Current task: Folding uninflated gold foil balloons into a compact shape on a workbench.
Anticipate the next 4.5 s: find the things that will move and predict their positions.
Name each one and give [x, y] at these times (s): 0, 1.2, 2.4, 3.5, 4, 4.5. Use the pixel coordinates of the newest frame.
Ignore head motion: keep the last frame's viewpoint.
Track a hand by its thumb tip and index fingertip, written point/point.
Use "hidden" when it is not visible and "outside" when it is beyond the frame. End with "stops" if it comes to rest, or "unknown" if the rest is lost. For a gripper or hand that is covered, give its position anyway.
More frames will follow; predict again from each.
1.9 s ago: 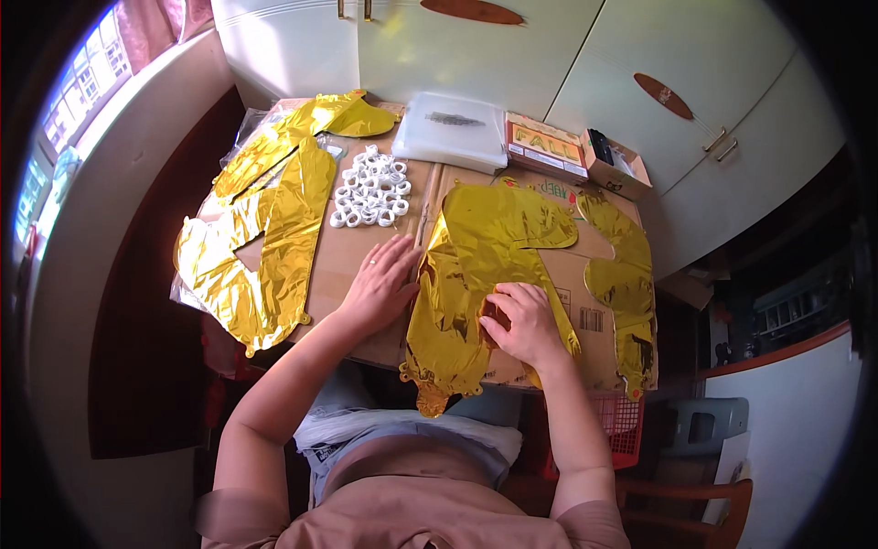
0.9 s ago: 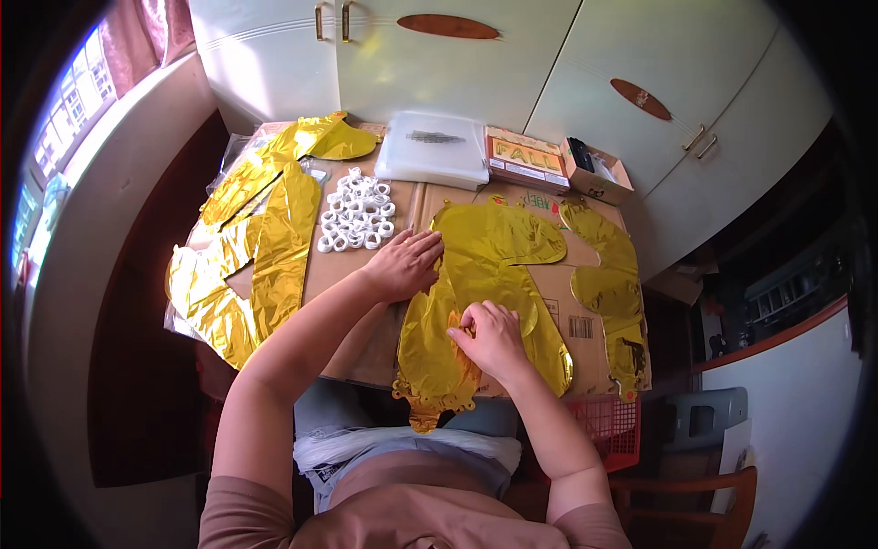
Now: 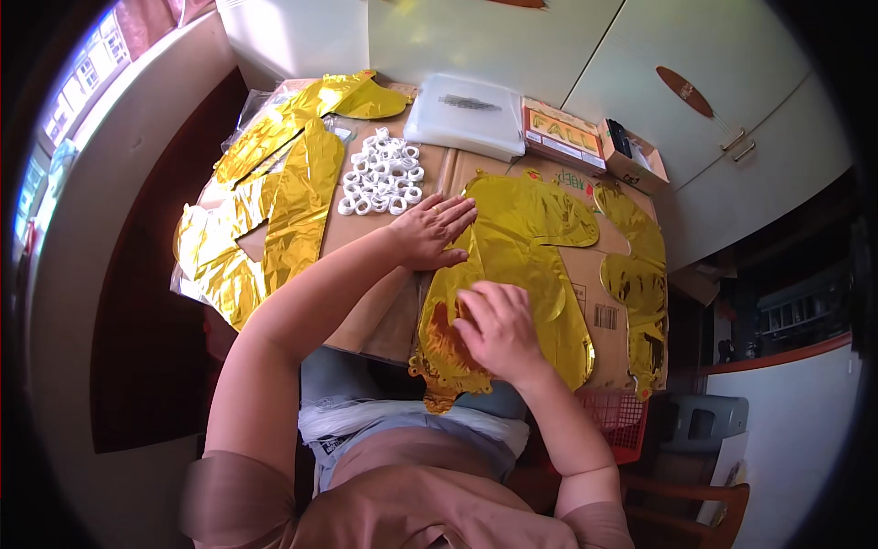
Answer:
stack of gold foil letter balloons: [486, 276] [486, 275] [502, 275] [503, 270] [496, 271] [489, 270]
right hand: [457, 324]/[463, 293] [423, 347]/[422, 306] [560, 319]/[585, 304] [563, 216]/[579, 215] [555, 204]/[565, 202] [516, 224]/[517, 213]

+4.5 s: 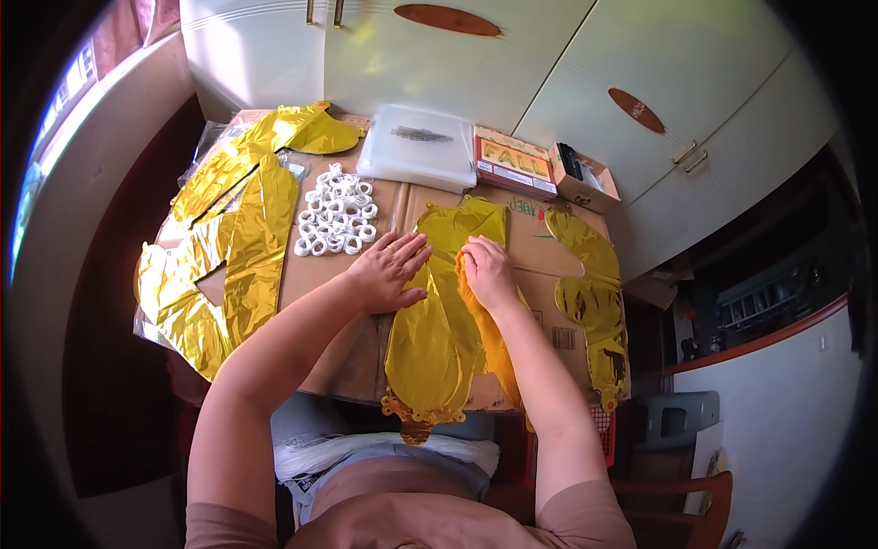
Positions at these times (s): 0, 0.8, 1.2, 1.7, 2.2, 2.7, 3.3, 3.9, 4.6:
right hand: [468, 254]/[469, 244] [477, 249]/[477, 239] [487, 238]/[493, 216] [481, 243]/[490, 214] [497, 233]/[497, 215] [489, 241]/[490, 217] [483, 246]/[489, 215] [494, 257]/[499, 225] [486, 230]/[493, 210]

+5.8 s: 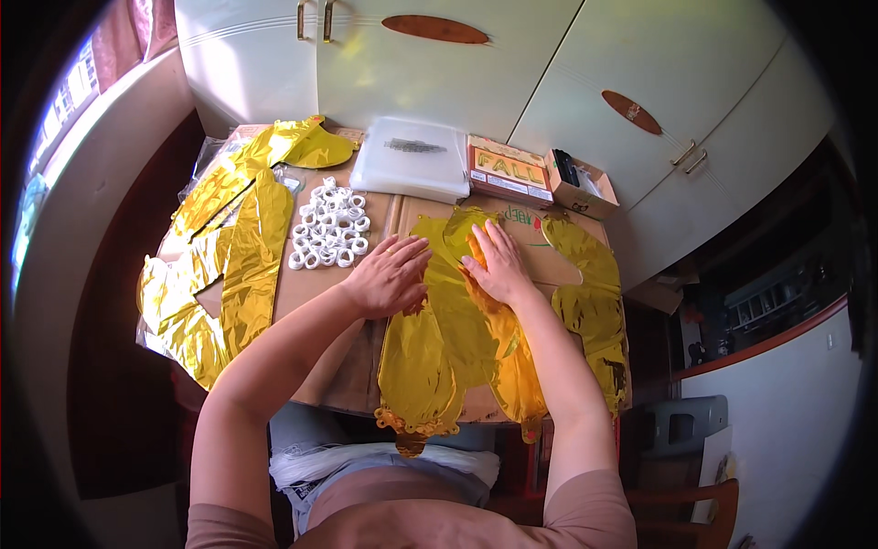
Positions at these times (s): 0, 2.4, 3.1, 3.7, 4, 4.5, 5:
right hand: [465, 258]/[475, 225] [491, 276]/[491, 261] [479, 269]/[479, 261] [499, 250]/[494, 240] [496, 246]/[494, 230] [490, 254]/[488, 234] [489, 254]/[488, 231]

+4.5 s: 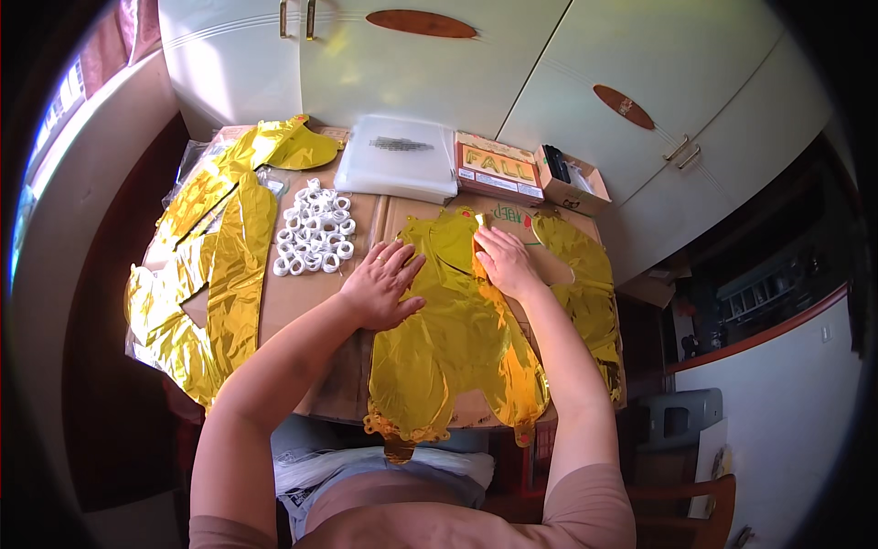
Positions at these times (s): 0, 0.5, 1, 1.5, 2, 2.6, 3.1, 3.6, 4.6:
right hand: [479, 254]/[477, 234] [478, 254]/[477, 230] [468, 252]/[471, 229] [479, 250]/[477, 231] [478, 252]/[475, 230] [481, 250]/[473, 227] [474, 256]/[471, 228] [481, 277]/[479, 248] [463, 271]/[467, 238]

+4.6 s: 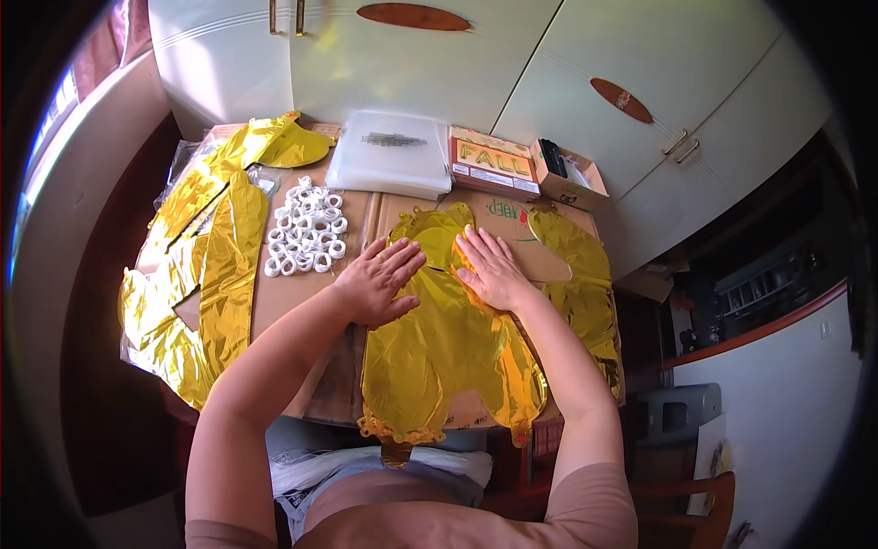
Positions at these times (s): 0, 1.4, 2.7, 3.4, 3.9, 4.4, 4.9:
right hand: [460, 269]/[463, 235] [466, 271]/[472, 234] [434, 384]/[445, 380] [402, 386]/[410, 378] [409, 393]/[412, 386] stops

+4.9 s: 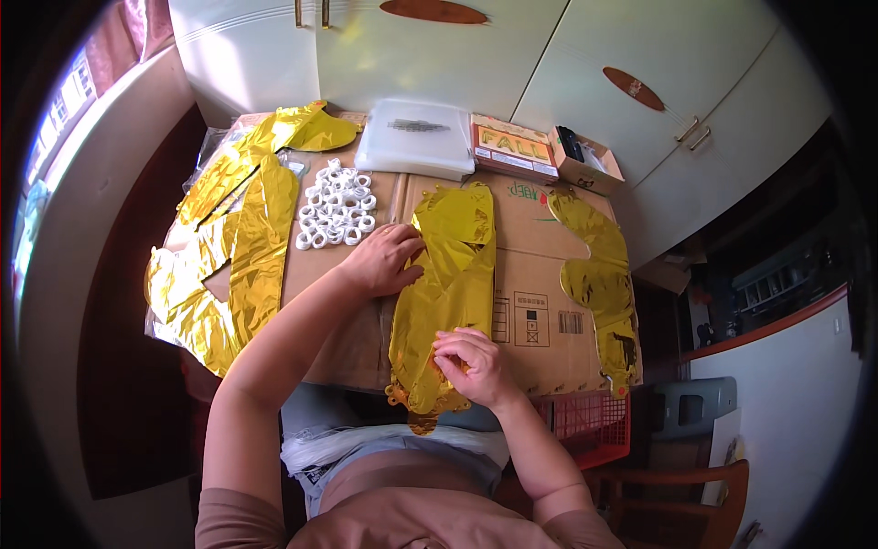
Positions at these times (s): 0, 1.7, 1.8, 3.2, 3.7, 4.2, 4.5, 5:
left hand: [420, 272]/[423, 248] [474, 296]/[474, 253] [474, 296]/[474, 253] [479, 261]/[490, 245] stops
right hand: [439, 357]/[442, 353] [484, 275]/[487, 248] [483, 275]/[486, 248] [478, 283]/[484, 247] [481, 282]/[486, 251] [495, 277]/[494, 255] [497, 295]/[493, 273] [496, 369]/[489, 343]

